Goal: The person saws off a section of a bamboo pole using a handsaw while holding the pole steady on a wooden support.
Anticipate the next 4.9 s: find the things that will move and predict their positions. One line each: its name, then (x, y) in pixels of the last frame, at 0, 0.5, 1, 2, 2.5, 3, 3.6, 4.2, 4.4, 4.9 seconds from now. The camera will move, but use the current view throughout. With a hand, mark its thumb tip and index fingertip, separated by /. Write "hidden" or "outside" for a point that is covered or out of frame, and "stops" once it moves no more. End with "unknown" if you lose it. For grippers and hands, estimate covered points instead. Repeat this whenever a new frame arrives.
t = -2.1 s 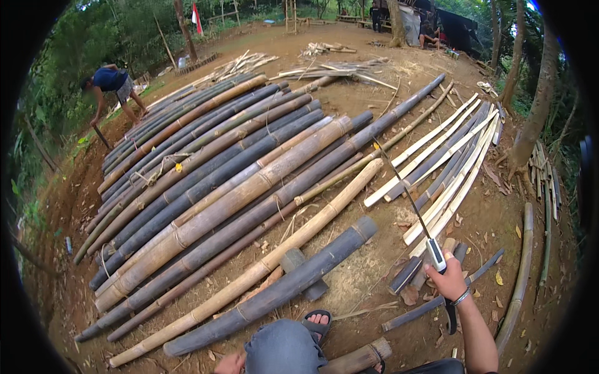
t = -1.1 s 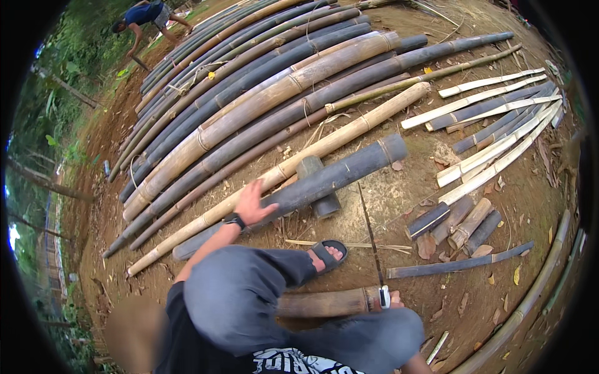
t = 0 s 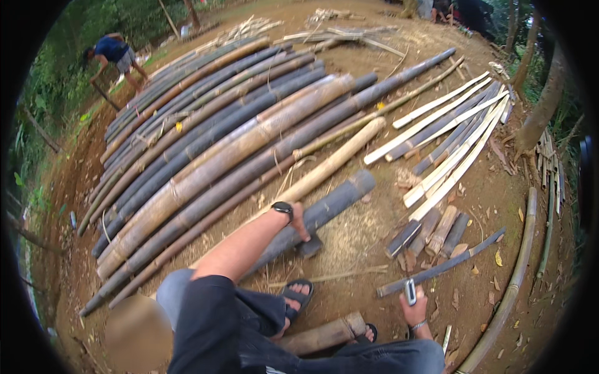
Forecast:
handsaw with white and black handle: (410, 291) (399, 263) (387, 178) (385, 180) (393, 180) (412, 196) (483, 211) (474, 255) (455, 252) (474, 235)
thick dark grey bamboo pole: (285, 237) (283, 235) (284, 235) (300, 237) (317, 239) (331, 251) (373, 253) (340, 236) (346, 237) (359, 223)
short dark bamboo support block: (304, 238) (304, 238) (304, 238) (299, 225) (377, 240) (395, 238) stops
left hand: (306, 240)/(294, 211) (292, 253)/(274, 228) (278, 261)/(263, 238) (318, 240)/(303, 247) (373, 263)/(349, 258) (340, 269)/(322, 243) (353, 274)/(344, 250) (348, 252)/(348, 226) (333, 252)/(332, 226) (348, 239)/(346, 211)
right hand: (400, 297)/(410, 297) (390, 270)/(398, 271) (377, 190)/(388, 190) (373, 193)/(388, 185) (381, 197)/(396, 188) (397, 212)/(410, 206) (464, 215)/(469, 218) (459, 253)/(461, 257) (439, 252)/(444, 257) (454, 235)/(457, 239)

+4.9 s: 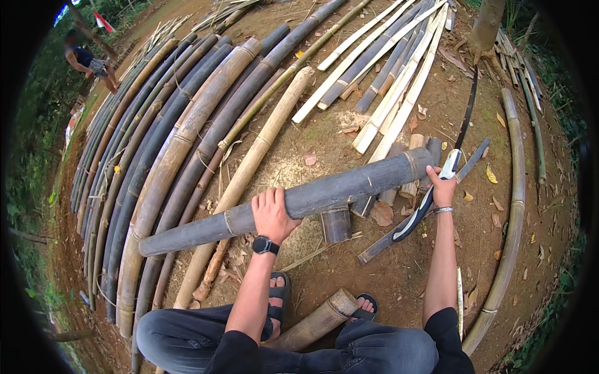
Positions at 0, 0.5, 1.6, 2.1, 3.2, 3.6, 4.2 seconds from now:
handsaw with white and black handle: (451, 162) (410, 237) (432, 159) (424, 148) (424, 162) (415, 160) (405, 158)
thick dark grey bamboo pole: (293, 204) (293, 212) (294, 207) (287, 201) (282, 209) (280, 210) (264, 210)
short dark bamboo support block: (334, 215) (334, 215) (330, 213) (299, 205) stops
left hand: (299, 217)/(284, 190) (316, 226)/(303, 183) (315, 186)/(311, 183) (347, 228)/(347, 214) (330, 237)/(333, 211) (328, 214)/(314, 181) (302, 221)/(288, 181)
right hand: (427, 169)/(432, 172) (392, 241)/(404, 230) (415, 172)/(430, 163) (409, 156)/(420, 148) (408, 171)/(419, 161) (400, 170)/(412, 163) (390, 168)/(401, 159)

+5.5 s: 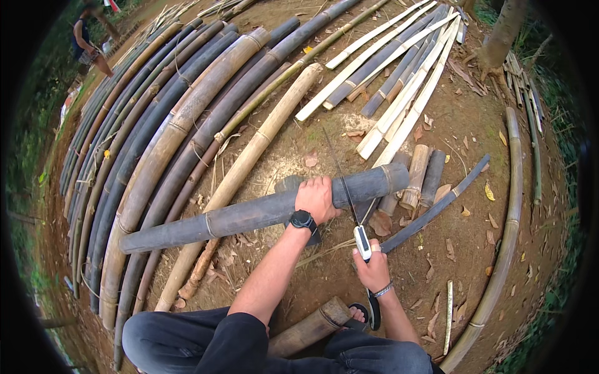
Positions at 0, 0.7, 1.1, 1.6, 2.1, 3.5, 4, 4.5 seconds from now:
handsaw with white and black handle: (361, 239) (360, 241) (362, 240) (358, 228) (370, 243) (369, 245) (361, 222) (364, 242)
right hand: (356, 250)/(364, 249) (353, 249)/(361, 250) (357, 248)/(363, 247) (354, 244)/(359, 240) (361, 258)/(373, 253) (370, 263)/(371, 269) (364, 246)/(367, 250) (365, 256)/(368, 263)

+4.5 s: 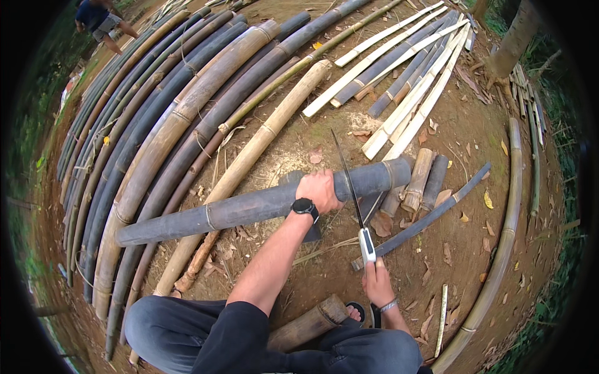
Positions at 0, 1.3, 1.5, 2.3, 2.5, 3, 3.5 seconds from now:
handsaw with white and black handle: (366, 242) (368, 237) (365, 214) (366, 236) (364, 225) (362, 229) (368, 245)
thick dark grey bamboo pole: (270, 203) (266, 206) (267, 206) (270, 206) (271, 205) (287, 207) (270, 206)
right hand: (367, 256)/(369, 263) (368, 245)/(370, 253) (368, 242)/(370, 251) (364, 249)/(369, 253) (365, 248)/(368, 255) (361, 252)/(367, 255) (367, 257)/(370, 263)

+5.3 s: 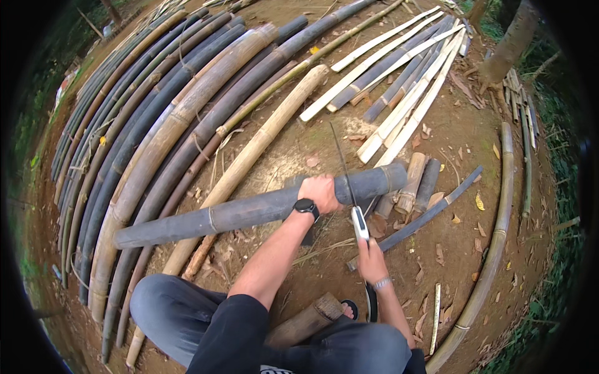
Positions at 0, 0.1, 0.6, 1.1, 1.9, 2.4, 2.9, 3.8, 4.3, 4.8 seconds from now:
handsaw with white and black handle: (359, 221) (364, 250) (367, 235) (366, 230) (367, 243) (361, 206) (363, 233) (363, 238) (426, 243) (431, 272)
thick dark grey bamboo pole: (268, 208) (264, 209) (264, 207) (265, 210) (265, 210) (266, 209) (263, 208) (263, 206) (276, 205) (289, 198)
left hand: (341, 207)/(325, 185) (340, 206)/(325, 184) (341, 205)/(327, 184) (345, 204)/(330, 184) (340, 203)/(325, 185) (342, 205)/(328, 183) (339, 203)/(324, 182) (338, 202)/(322, 180) (337, 206)/(323, 180) (339, 206)/(319, 164)
right hand: (361, 246)/(363, 252) (364, 266)/(365, 271) (366, 252)/(366, 263) (367, 251)/(367, 256) (366, 254)/(368, 263) (360, 228)/(364, 237) (364, 252)/(367, 257) (363, 254)/(367, 258) (420, 259)/(420, 252) (424, 287)/(415, 288)

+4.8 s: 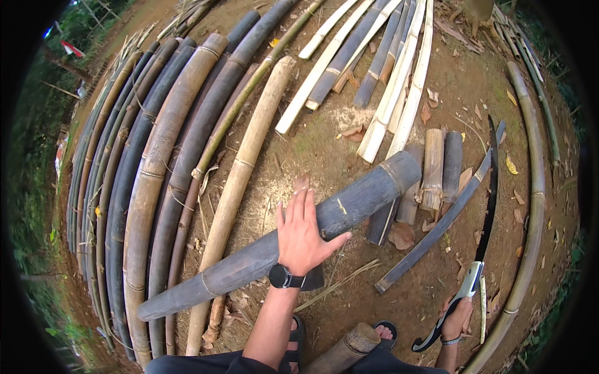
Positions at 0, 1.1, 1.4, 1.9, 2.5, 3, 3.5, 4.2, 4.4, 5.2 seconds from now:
handsaw with white and black handle: (472, 276) (461, 270) (433, 268) (383, 260) (384, 262) (388, 259) (390, 261) (392, 269) (378, 250) (379, 238)
thick dark grey bamboo pole: (282, 243) (283, 244) (268, 251) (262, 252) (260, 253) (265, 256) stops
left hand: (346, 235)/(308, 190) (293, 247)/(268, 221) (341, 233)/(306, 185) (340, 231)/(315, 207) (335, 230)/(311, 209) (339, 230)/(306, 196) (337, 226)/(309, 206) (342, 230)/(316, 208) (335, 230)/(308, 205) (339, 229)/(311, 201)
right hand: (466, 296)/(455, 296) (457, 291)/(443, 289) (431, 290)/(426, 287) (386, 283)/(397, 271) (381, 282)/(398, 273) (393, 290)/(397, 275) (401, 290)/(405, 281) (398, 295)/(408, 287) (388, 278)/(397, 274) (388, 266)/(395, 259)

